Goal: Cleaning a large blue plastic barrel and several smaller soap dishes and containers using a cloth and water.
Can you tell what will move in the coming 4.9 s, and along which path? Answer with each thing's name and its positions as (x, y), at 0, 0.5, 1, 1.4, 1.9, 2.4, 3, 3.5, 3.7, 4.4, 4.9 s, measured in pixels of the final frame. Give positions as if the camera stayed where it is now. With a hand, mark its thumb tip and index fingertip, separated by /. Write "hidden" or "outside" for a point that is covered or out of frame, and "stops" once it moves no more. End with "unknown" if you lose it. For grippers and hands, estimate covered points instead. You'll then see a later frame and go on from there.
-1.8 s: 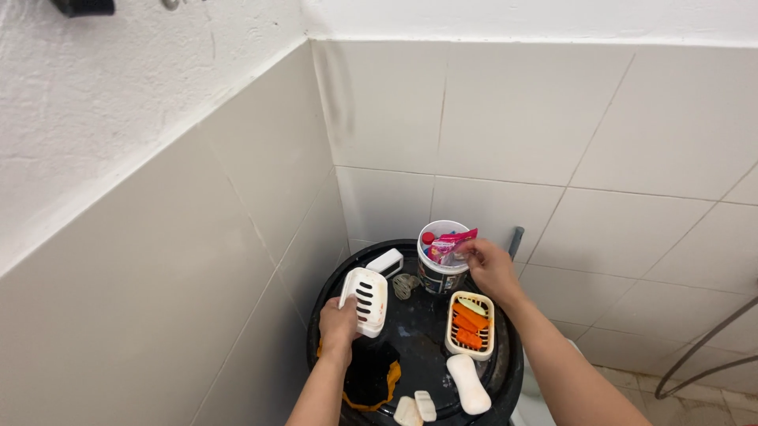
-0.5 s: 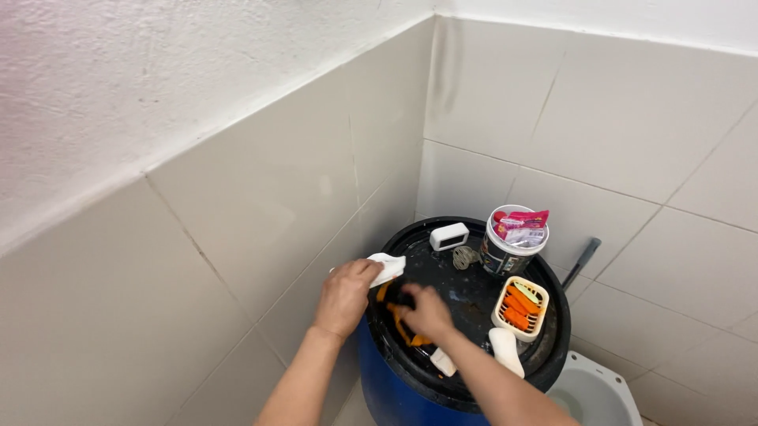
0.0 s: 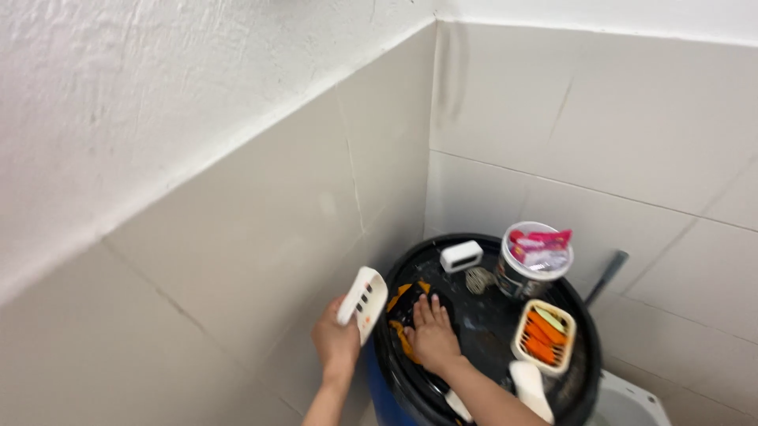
white slotted soap dish: (365, 303) (376, 301) (417, 353) (406, 347) (384, 315) (387, 321) (344, 339) (330, 301) (345, 302) (451, 349) (502, 350)
cream soap dish with orange soap pieces: (544, 336) (544, 336) (544, 336) (544, 336) (544, 336) (544, 336) (544, 336) (544, 336) (544, 336) (544, 336) (554, 358)
orange and black cloth: (412, 312) (415, 302) (467, 337) (424, 331) (409, 357) (422, 392) (389, 344) (406, 280) (402, 281) (501, 386) (578, 409)
left hand: (349, 313)/(346, 297) (364, 315)/(359, 303) (385, 330)/(381, 320) (377, 331)/(373, 320) (370, 318)/(366, 308) (362, 316)/(363, 315) (324, 332)/(324, 332) (331, 310)/(332, 309) (342, 306)/(342, 308) (415, 324)/(410, 322) (471, 356)/(458, 329)
right hand: (408, 328)/(419, 302) (400, 327)/(407, 303) (471, 348)/(464, 323) (433, 349)/(429, 317) (408, 349)/(402, 323) (412, 384)/(394, 368) (381, 380)/(383, 339) (374, 308)/(400, 267) (365, 317)/(389, 277) (505, 372)/(504, 349) (571, 367)/(593, 354)

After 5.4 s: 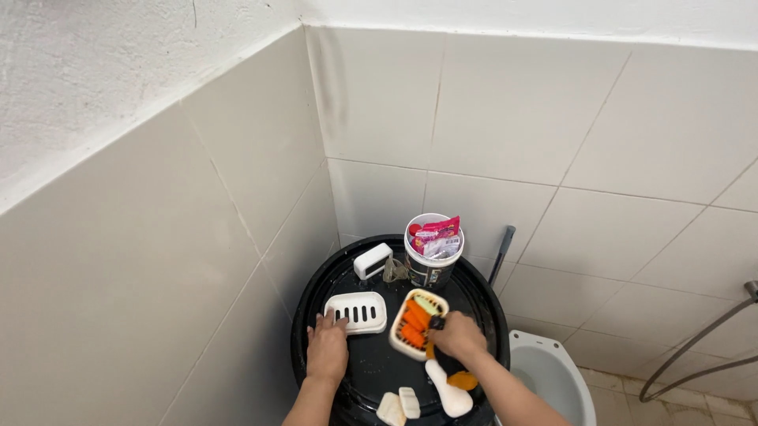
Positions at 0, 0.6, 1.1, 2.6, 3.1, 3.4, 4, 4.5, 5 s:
white slotted soap dish: (355, 314) (336, 298) stops
cream soap dish with orange soap pieces: (418, 323) (391, 325) (346, 330) (346, 343) (346, 343) (346, 343) (346, 343) (346, 343) (338, 329)
orange and black cloth: (451, 361) (428, 352) (407, 345) (424, 344) (444, 336) (452, 343) (411, 341) (420, 341) (410, 335)
white soap bar: (449, 389) (449, 389) (449, 389) (449, 389) (449, 389) (434, 382) (328, 285) (331, 293) (327, 287)
left hand: (340, 335)/(343, 319) (351, 323)/(338, 315) (364, 345)/(348, 340) (341, 297)/(342, 279) (410, 380)/(429, 355) (426, 374)/(439, 355) (324, 301)/(320, 280) (329, 298)/(329, 280) (390, 312)/(392, 296)
right hand: (434, 333)/(447, 325) (408, 324)/(420, 305) (387, 312)/(401, 305) (410, 317)/(420, 302) (432, 306)/(441, 292) (437, 315)/(444, 300) (395, 315)/(402, 299) (416, 333)/(429, 303) (428, 346)/(426, 322)

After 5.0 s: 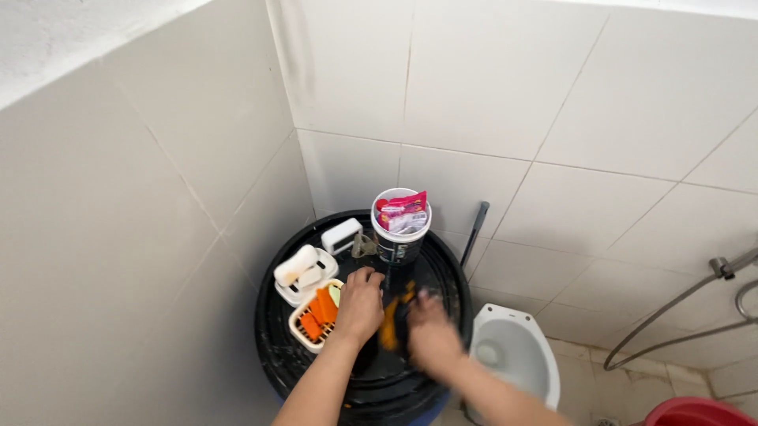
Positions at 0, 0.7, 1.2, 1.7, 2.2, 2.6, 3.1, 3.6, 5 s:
cream soap dish with orange soap pieces: (317, 315) (333, 320) (337, 300) stops
orange and black cloth: (400, 318) (398, 343) (343, 342) (318, 368) (281, 312) (345, 356) (395, 385) outside hidden
left hand: (378, 293)/(381, 276) (344, 339)/(343, 321) (301, 376)/(295, 345) (285, 384)/(282, 359) (259, 371)/(252, 350) (315, 365)/(306, 340) (374, 364)/(349, 364) outside outside
right hand: (419, 329)/(418, 304) (401, 364)/(414, 348) (364, 319)/(352, 330) (326, 369)/(325, 347) (267, 351)/(278, 301) (339, 384)/(343, 356) (392, 380)/(390, 360) (325, 403)/outside outside

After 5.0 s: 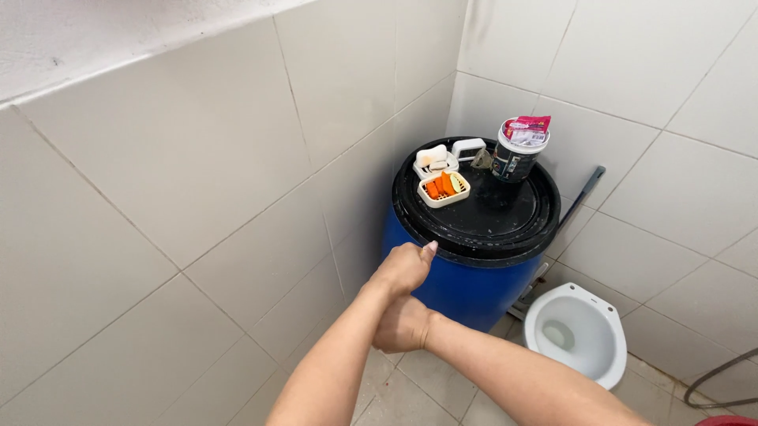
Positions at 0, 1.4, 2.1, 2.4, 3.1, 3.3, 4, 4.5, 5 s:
orange and black cloth: hidden (531, 189) (475, 232) (446, 222) (430, 203) (423, 192) (551, 230) (518, 237) (550, 202)
left hand: (434, 242)/(421, 272) (478, 211)/(475, 216) (413, 220)/(412, 231) (404, 223)/(404, 232) (384, 236)/(385, 241) (381, 239)/(380, 243) (461, 226)/(459, 225) (477, 219)/(471, 212) (503, 162)/(489, 158)
right hand: (377, 338)/(372, 335) (526, 182)/(530, 176) (461, 234)/(475, 239) (449, 206)/(449, 222) (416, 209)/(419, 193) (410, 204)/(416, 186) (549, 242)/(543, 245) (488, 248)/(496, 236) (538, 225)/(535, 208)

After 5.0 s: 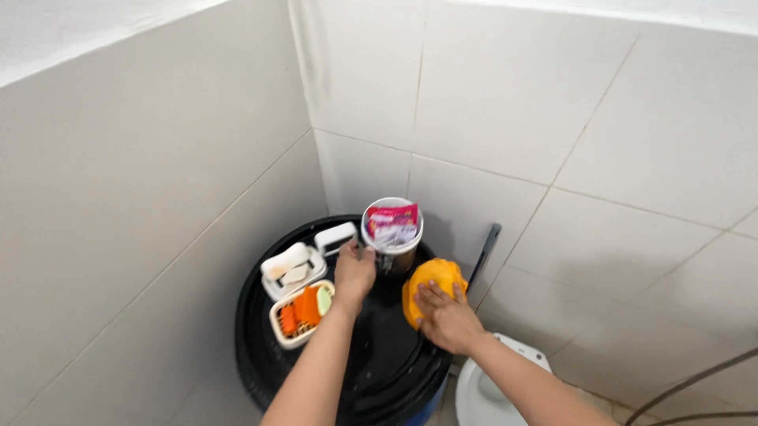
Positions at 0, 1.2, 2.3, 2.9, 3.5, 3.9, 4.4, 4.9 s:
orange and black cloth: (434, 288) (398, 245) (400, 372) (379, 370) (347, 369) (355, 408) outside outside
small black and white plastic tub: (392, 237) (356, 242) (370, 279) stops
left hand: (369, 248)/(354, 241) (334, 251)/(336, 246) (354, 276)/(349, 271) (288, 335)/(279, 321) (280, 360)/(276, 347) (353, 365)/(333, 347) (356, 421)/(370, 425) outside
right hand: (422, 323)/(419, 296) (403, 265)/(403, 246) (384, 339)/(402, 343) (337, 365)/(353, 371) (307, 407)/(323, 365) (350, 367)/(344, 368) (382, 395)/(373, 401) outside

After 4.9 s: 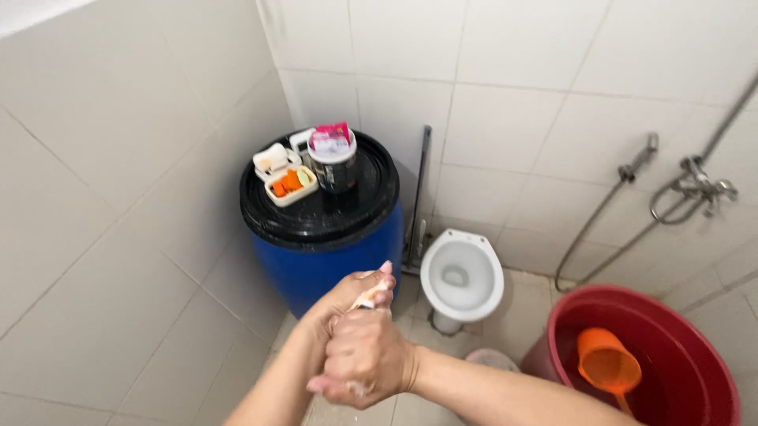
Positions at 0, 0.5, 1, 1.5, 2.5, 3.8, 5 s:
orange and black cloth: (367, 298) (385, 337) (400, 368) (519, 399) (469, 371) (459, 382) (322, 389)
orange water dipper: (609, 366) (609, 366) (609, 366) (609, 366) (572, 353) (546, 294) (296, 275)
left hand: (389, 265)/(383, 287) (430, 311)/(411, 339) (403, 320)/(397, 343) (518, 358)/(499, 368) (466, 365)/(452, 366) (456, 371)/(448, 371) (308, 348)/(300, 355)
right hand: (318, 378)/(350, 372) (347, 424)/(347, 419) outside outside (587, 376)/(585, 386) (563, 330)/(564, 346) (319, 301)/(311, 305)

